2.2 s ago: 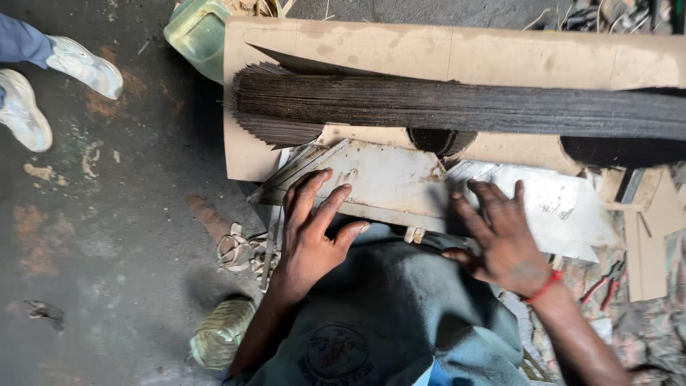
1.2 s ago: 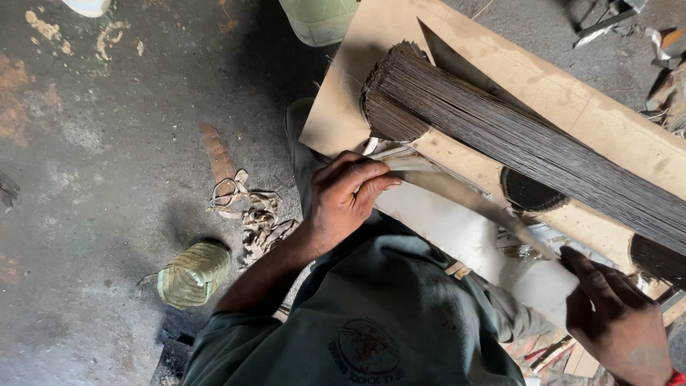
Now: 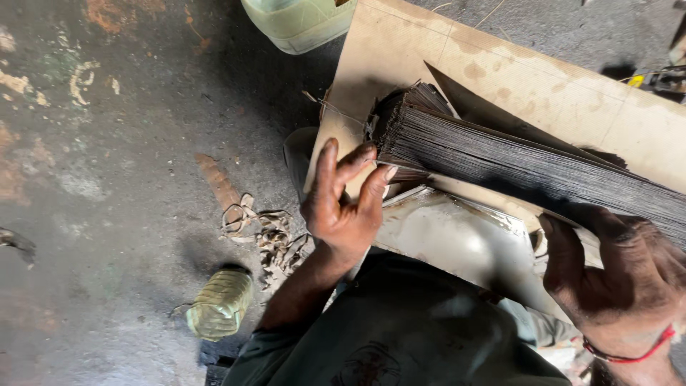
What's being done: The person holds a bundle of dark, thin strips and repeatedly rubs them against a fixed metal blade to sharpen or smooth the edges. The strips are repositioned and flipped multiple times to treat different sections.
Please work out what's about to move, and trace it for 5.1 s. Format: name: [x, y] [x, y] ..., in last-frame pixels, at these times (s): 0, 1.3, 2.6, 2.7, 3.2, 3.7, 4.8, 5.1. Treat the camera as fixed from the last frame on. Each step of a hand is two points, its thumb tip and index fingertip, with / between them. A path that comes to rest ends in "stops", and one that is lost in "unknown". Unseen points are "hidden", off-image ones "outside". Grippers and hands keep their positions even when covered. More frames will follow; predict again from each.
thin notched steel lamination sheet: [504, 199] [489, 209] [494, 194] [477, 199] [545, 226] [567, 227] [577, 233] [582, 238]
left hand: [387, 169]/[333, 140] [393, 178]/[371, 157] [323, 156]/[298, 93] [293, 145]/[288, 109] [307, 168]/[295, 141] [358, 156]/[316, 155] [580, 212]/[570, 226] [589, 216]/[569, 232]
right hand: [557, 228]/[575, 204] [548, 235]/[559, 210] [590, 245]/[641, 240] [607, 254]/[654, 253] outside [661, 268]/outside outside [643, 299]/[663, 294]

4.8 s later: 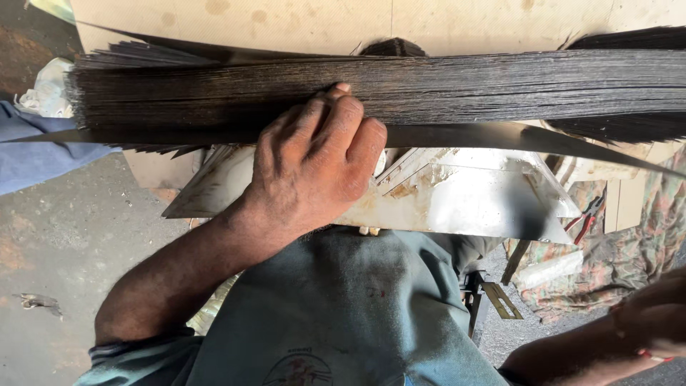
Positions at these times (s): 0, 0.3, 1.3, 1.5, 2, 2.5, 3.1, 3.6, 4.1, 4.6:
steel knife with gray handle: hidden [524, 164] [473, 173] [483, 163] [562, 159] [636, 156] stops
left hand: [354, 114]/[351, 134] [356, 117]/[347, 140] [358, 122]/[355, 137] [359, 116]/[363, 122] [371, 126]/[386, 101] [257, 134]/[213, 65] [290, 121]/[260, 57] [281, 129]/[277, 108] [270, 134]/[264, 126] [330, 177]/[317, 153]
right hand: [669, 277]/outside [536, 177]/[541, 166] [497, 203]/[478, 178] [516, 180]/[485, 163] [628, 213]/[640, 194] [571, 198]/[579, 175] [511, 109]/[495, 77] [510, 112]/[497, 102] [505, 130]/[497, 126] [421, 231]/[413, 177]

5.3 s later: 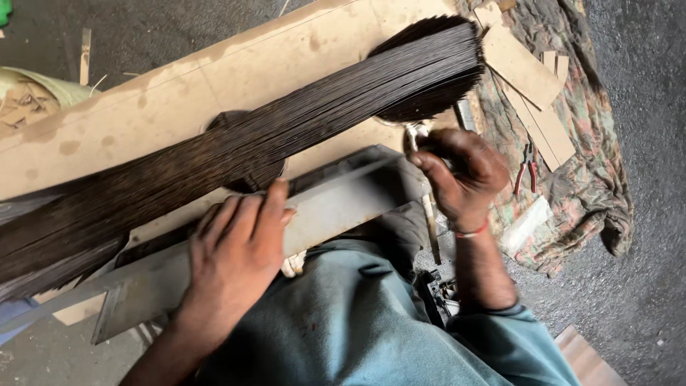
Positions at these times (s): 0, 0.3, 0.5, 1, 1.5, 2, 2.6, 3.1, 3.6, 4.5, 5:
thin notched steel lamination sheet: [214, 257] [221, 218] [232, 228] [238, 229] [265, 174] [346, 123] [357, 120] [344, 123] [293, 162] [225, 193] [278, 186]
left hand: [273, 209]/[275, 190] [280, 200]/[282, 202] [310, 208]/[303, 217] [321, 221]/[313, 222] [298, 175]/[302, 163] [386, 117]/[381, 100] [407, 117]/[411, 95] [409, 111]/[409, 89] [213, 197]/[198, 212] [180, 204]/[183, 215] [191, 193]/[192, 184]
right hand: [422, 150]/[443, 133] [448, 85]/[484, 71] [451, 100]/[477, 87] [452, 103]/[475, 99] [459, 100]/[480, 96] [454, 104]/[476, 101] [450, 98]/[469, 95] [451, 101]/[465, 91] [520, 59]/[529, 55] unknown

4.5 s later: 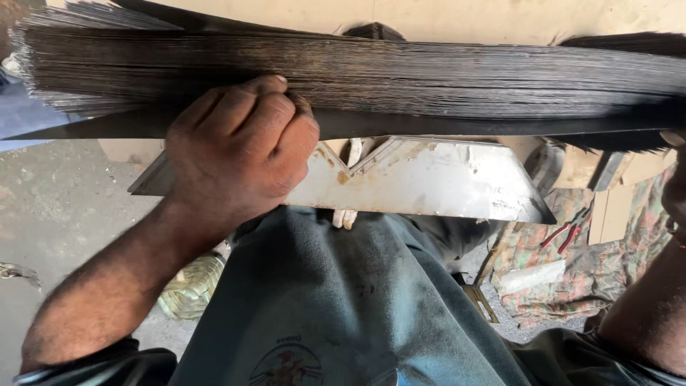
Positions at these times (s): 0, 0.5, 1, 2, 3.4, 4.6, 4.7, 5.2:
thin notched steel lamination sheet: [348, 124] [372, 133] [359, 134] [383, 131] [385, 133] [380, 125] [377, 126] [374, 137]
steel knife with gray handle: [608, 165] [608, 165] [553, 171] [452, 181] hidden [442, 157] [442, 157] hidden
left hand: [293, 109]/[290, 122] [312, 104]/[317, 95] [316, 105]/[311, 134] [324, 104]/[317, 122] [314, 110]/[313, 127] [313, 103]/[325, 115] [316, 105]/[324, 118] [319, 111]/[323, 115]

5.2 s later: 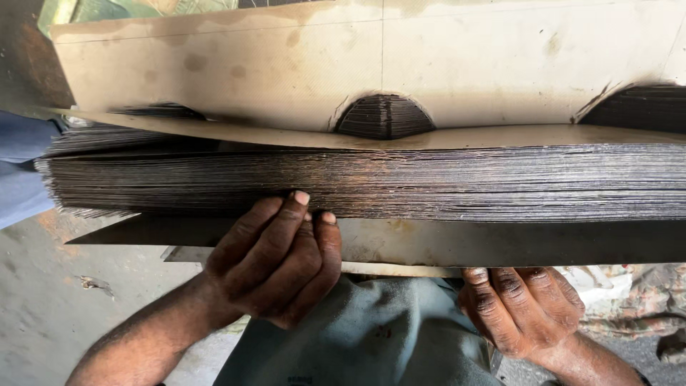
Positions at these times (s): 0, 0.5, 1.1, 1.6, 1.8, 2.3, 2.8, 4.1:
thin notched steel lamination sheet: [381, 241] [385, 244] [387, 246] [386, 245] [383, 246] [386, 240] [387, 244] [366, 232]
steel knife with gray handle: hidden hidden hidden hidden [430, 268] hidden hidden [451, 252]
left hand: [320, 218]/[326, 217] [311, 220]/[319, 222] [315, 227]/[320, 224] [315, 227]/[317, 222] [309, 222]/[316, 222] [309, 220]/[318, 221] [317, 225]/[320, 222] [304, 214]/[327, 212]
right hand: [479, 273]/[472, 253] [480, 282]/[480, 252] [516, 274]/[526, 257] [463, 270]/[461, 261] [441, 285]/[438, 270] [507, 291]/[496, 265] [479, 276]/[464, 265] [465, 284]/[455, 262]

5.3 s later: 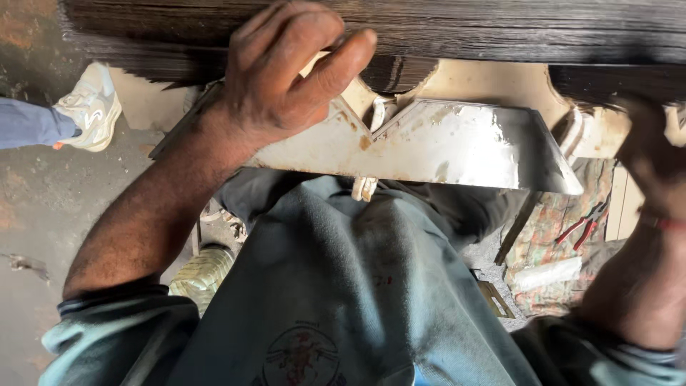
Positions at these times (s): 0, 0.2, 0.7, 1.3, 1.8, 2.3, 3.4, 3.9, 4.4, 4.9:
steel knife with gray handle: [624, 125] [651, 123] [651, 123] [651, 123] [651, 123] [651, 123] [651, 123] [651, 123] [651, 123] hidden
left hand: [352, 50]/[364, 43] [351, 43]/[354, 53] [349, 43]/[348, 56] [347, 44]/[335, 54] [329, 69]/[333, 71] [318, 63]/[329, 63] [245, 54]/[241, 60] [199, 35]/[190, 12] [190, 39]/[176, 8] [122, 32]/[117, 19]

